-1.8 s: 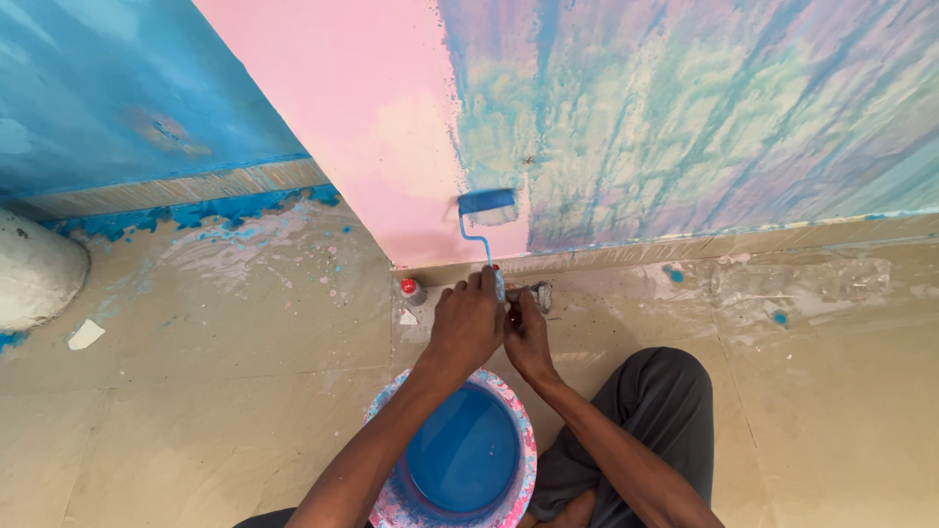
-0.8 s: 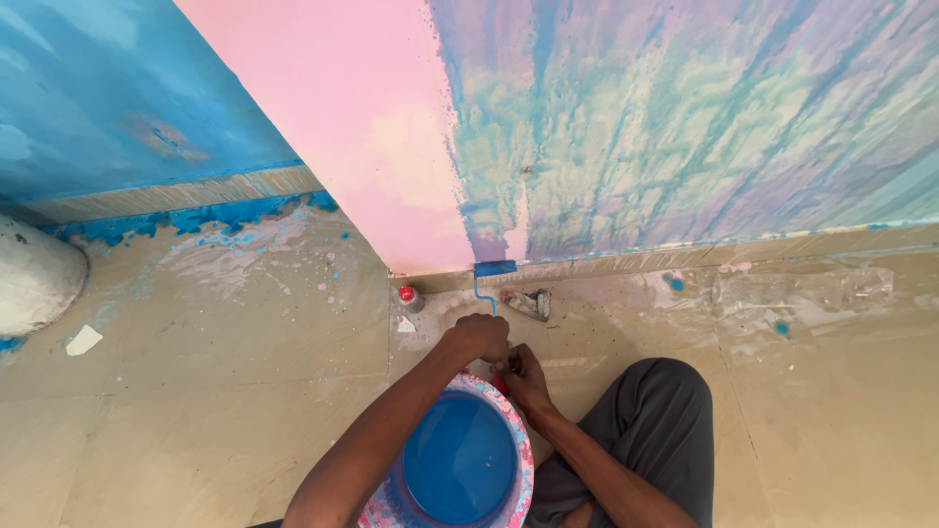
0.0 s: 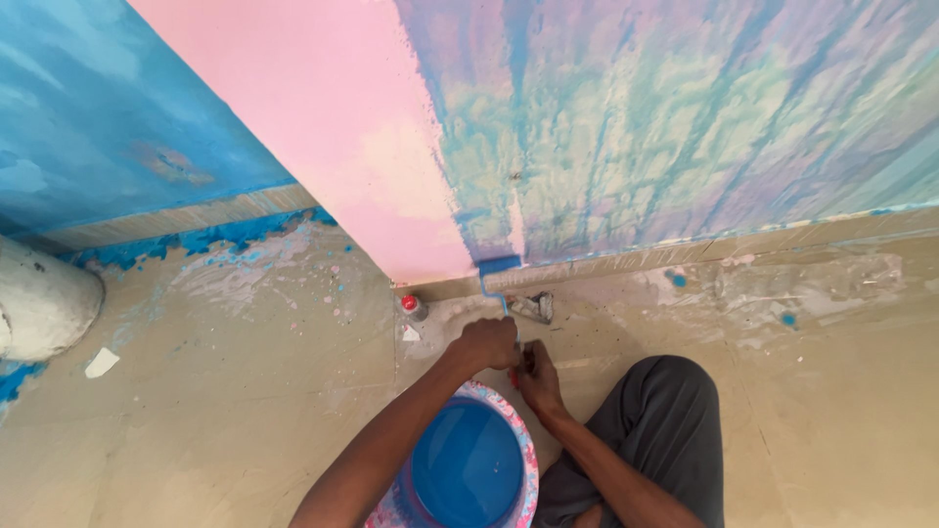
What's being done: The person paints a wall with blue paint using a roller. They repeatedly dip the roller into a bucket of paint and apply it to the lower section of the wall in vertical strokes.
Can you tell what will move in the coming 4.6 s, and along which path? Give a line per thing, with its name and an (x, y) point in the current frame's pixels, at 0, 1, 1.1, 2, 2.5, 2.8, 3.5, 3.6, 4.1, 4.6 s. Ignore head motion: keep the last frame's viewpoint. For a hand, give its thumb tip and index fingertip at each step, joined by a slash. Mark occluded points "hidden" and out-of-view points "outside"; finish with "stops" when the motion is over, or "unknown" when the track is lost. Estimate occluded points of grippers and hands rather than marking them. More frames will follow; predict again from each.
small paint roller with red handle: (503, 302) (511, 302) (513, 300) (526, 297) (523, 291) (525, 306) (525, 309) (525, 307) (531, 307) (517, 350)
left hand: (515, 355)/(503, 333) (526, 356)/(511, 329) (523, 356)/(511, 329) (534, 354)/(524, 325) (528, 356)/(519, 312) (532, 364)/(521, 329) (531, 366)/(520, 332) (531, 365)/(519, 332) (534, 364)/(526, 331) (323, 460)/(321, 435)
right hand: (511, 350)/(516, 349) (520, 356)/(522, 356) (520, 353)/(523, 356) (538, 350)/(538, 347) (537, 347)/(538, 340) (531, 362)/(533, 357) (531, 363)/(533, 360) (530, 360)/(533, 361) (534, 358)/(537, 354) (520, 397)/(522, 392)

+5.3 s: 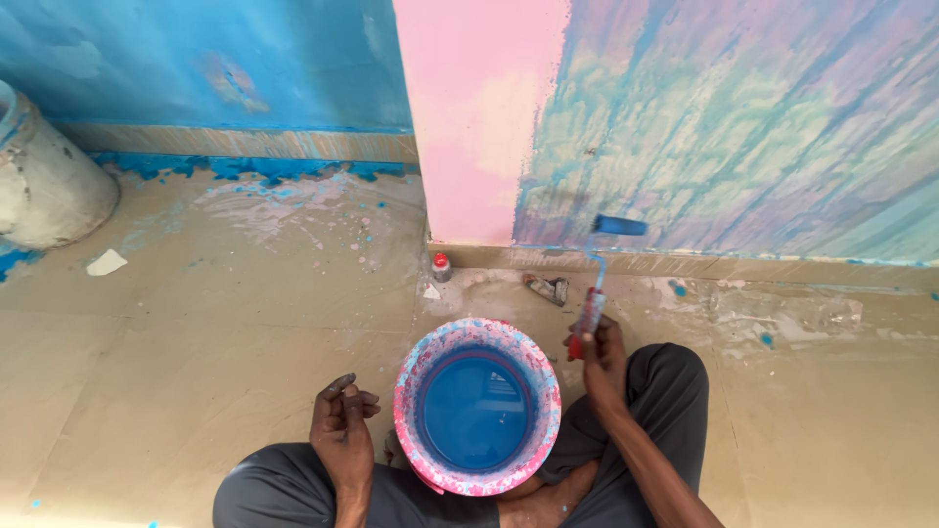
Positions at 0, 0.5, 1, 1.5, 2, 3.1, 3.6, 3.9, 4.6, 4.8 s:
small paint roller with red handle: (600, 273) (561, 339) (501, 458) (504, 458) (516, 369) (536, 358) (513, 430) (494, 428) (467, 390) (453, 397)
pink bucket of blue paint: (477, 406) (477, 406) (477, 406) (477, 406) (489, 410) (472, 367) (464, 404) (454, 414) (430, 405) (430, 405)
left hand: (351, 391)/(352, 381) (349, 437)/(350, 421) outside outside (396, 399)/(388, 384) (403, 295)/(413, 301) (361, 410)/(369, 404) (335, 434)/(346, 418) (142, 511)/(180, 494) (149, 497)/(192, 483)
right hand: (585, 331)/(585, 315) (615, 395)/(594, 381) (537, 454)/(559, 446) (537, 463)/(565, 447) (579, 367)/(572, 381) (597, 388)/(569, 402) (567, 491)/(534, 497) (532, 510)/(500, 513) (501, 470)/(467, 469) (491, 466)/(461, 463)

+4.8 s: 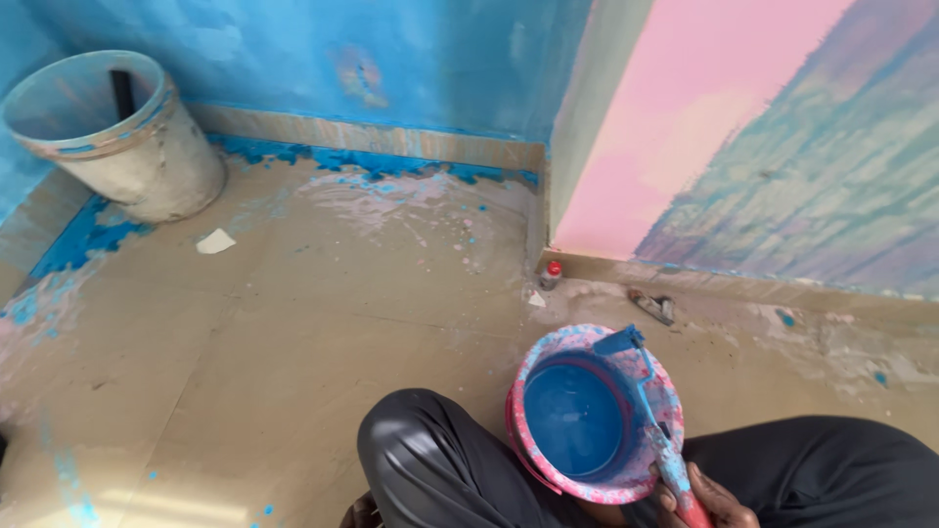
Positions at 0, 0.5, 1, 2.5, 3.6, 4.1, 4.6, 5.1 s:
small paint roller with red handle: (646, 399) (673, 405) (657, 405) (821, 113) (757, 135) (777, 113) (807, 87) (845, 52)
left hand: (353, 468)/(379, 458) (488, 411)/(482, 412) (635, 367)/(618, 348) (805, 168)/(786, 173) (753, 180)/(735, 190) (764, 165)/(753, 167) (805, 136)/(778, 148) (836, 112)/(803, 124)
right hand: (700, 471)/(661, 465) (719, 485)/(680, 471) (688, 469)/(673, 456) (782, 201)/(772, 188) (737, 203)/(731, 197) (751, 185)/(748, 179) (776, 169)/(767, 160) (806, 147)/(798, 137)

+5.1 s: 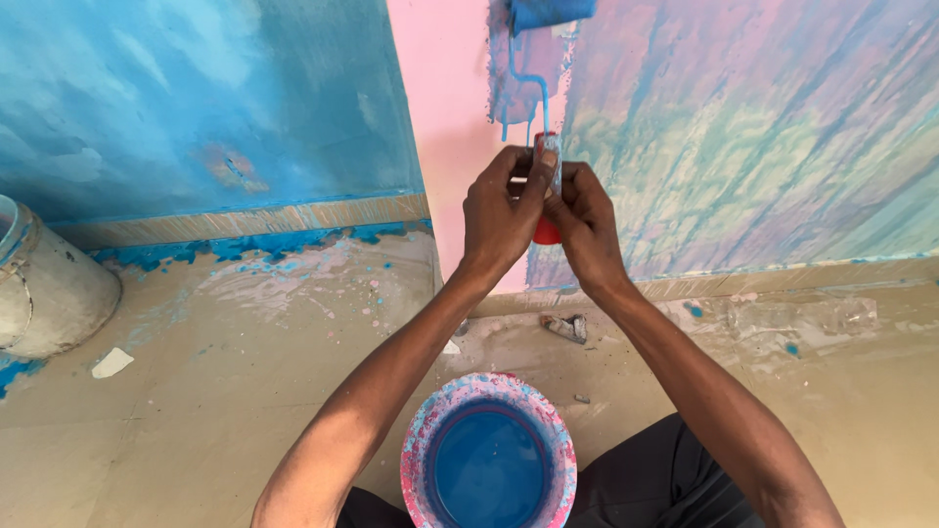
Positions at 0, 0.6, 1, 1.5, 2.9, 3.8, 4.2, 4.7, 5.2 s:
small paint roller with red handle: (544, 100) (543, 159) (544, 209) (532, 229) (523, 251) (520, 243) (519, 241) (527, 212) (541, 233)
left hand: (549, 159)/(542, 169) (547, 209)/(543, 215) (552, 248)/(547, 254) (539, 265)/(536, 270) (530, 285)/(529, 289) (525, 277)/(524, 264) (529, 273)/(523, 264) (535, 253)/(527, 241) (552, 269)/(545, 257)
right hand: (547, 192)/(542, 182) (546, 237)/(544, 229) (544, 271)/(540, 265) (535, 295)/(531, 280) (525, 306)/(524, 296) (525, 306)/(525, 293) (526, 300)/(522, 289) (537, 276)/(535, 267) (549, 290)/(549, 281)

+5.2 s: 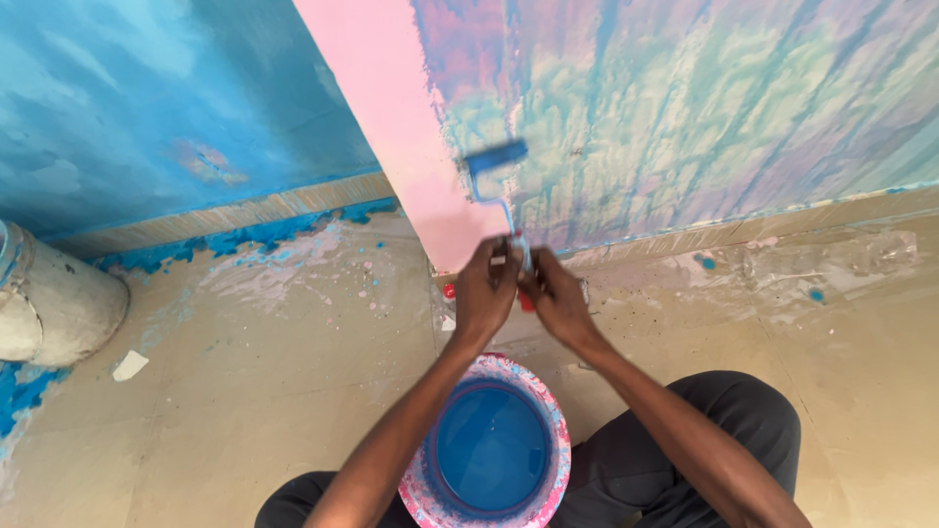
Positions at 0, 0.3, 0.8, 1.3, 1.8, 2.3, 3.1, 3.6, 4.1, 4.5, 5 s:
small paint roller with red handle: (506, 213) (507, 192) (505, 180) (506, 229) (504, 247) (488, 248) (481, 250) (484, 268) (482, 259) (482, 271) (482, 288)
left hand: (518, 252)/(513, 239) (518, 232)/(512, 221) (514, 227)/(508, 214) (509, 272)/(502, 260) (512, 303)/(501, 270) (485, 294)/(486, 270) (472, 298)/(478, 266) (473, 316)/(482, 283) (468, 307)/(474, 276) (471, 310)/(480, 284) (476, 317)/(487, 304)
right hand: (521, 273)/(521, 263) (519, 257)/(521, 250) (519, 253)/(518, 244) (513, 292)/(519, 286) (516, 305)/(520, 293) (486, 294)/(498, 283) (480, 296)/(491, 286) (483, 314)/(493, 308) (485, 308)/(497, 303) (487, 319)/(497, 315) (482, 334)/(493, 335)

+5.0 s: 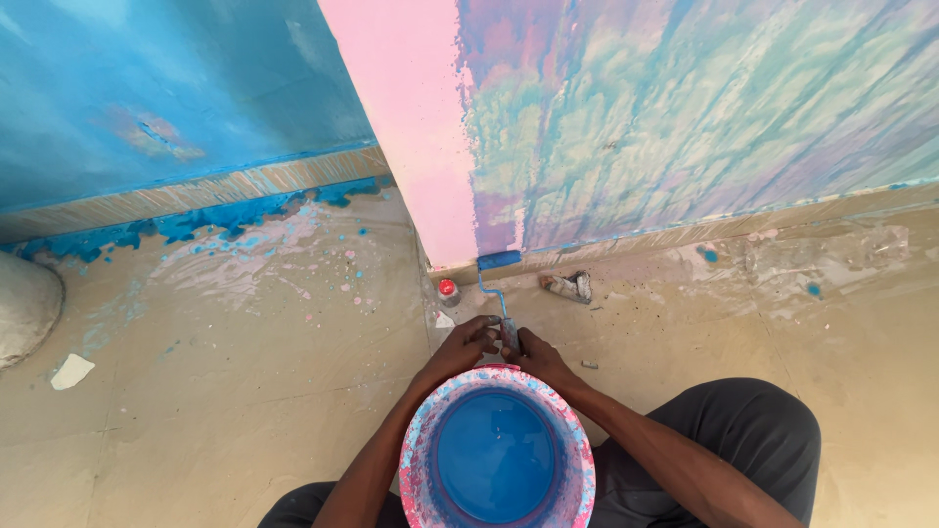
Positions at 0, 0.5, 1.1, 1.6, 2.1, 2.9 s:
small paint roller with red handle: (500, 299) (503, 294) (510, 262) (512, 287) (517, 281) (517, 295)
left hand: (496, 334)/(507, 317) (497, 326)/(507, 310) (498, 311)/(507, 283) (500, 335)/(515, 304) (503, 331)/(518, 296) (508, 337)/(520, 310)
right hand: (500, 350)/(510, 349) (503, 345)/(511, 342) (515, 316)/(525, 305) (516, 336)/(522, 333) (520, 328)/(526, 322) (519, 342)/(527, 337)

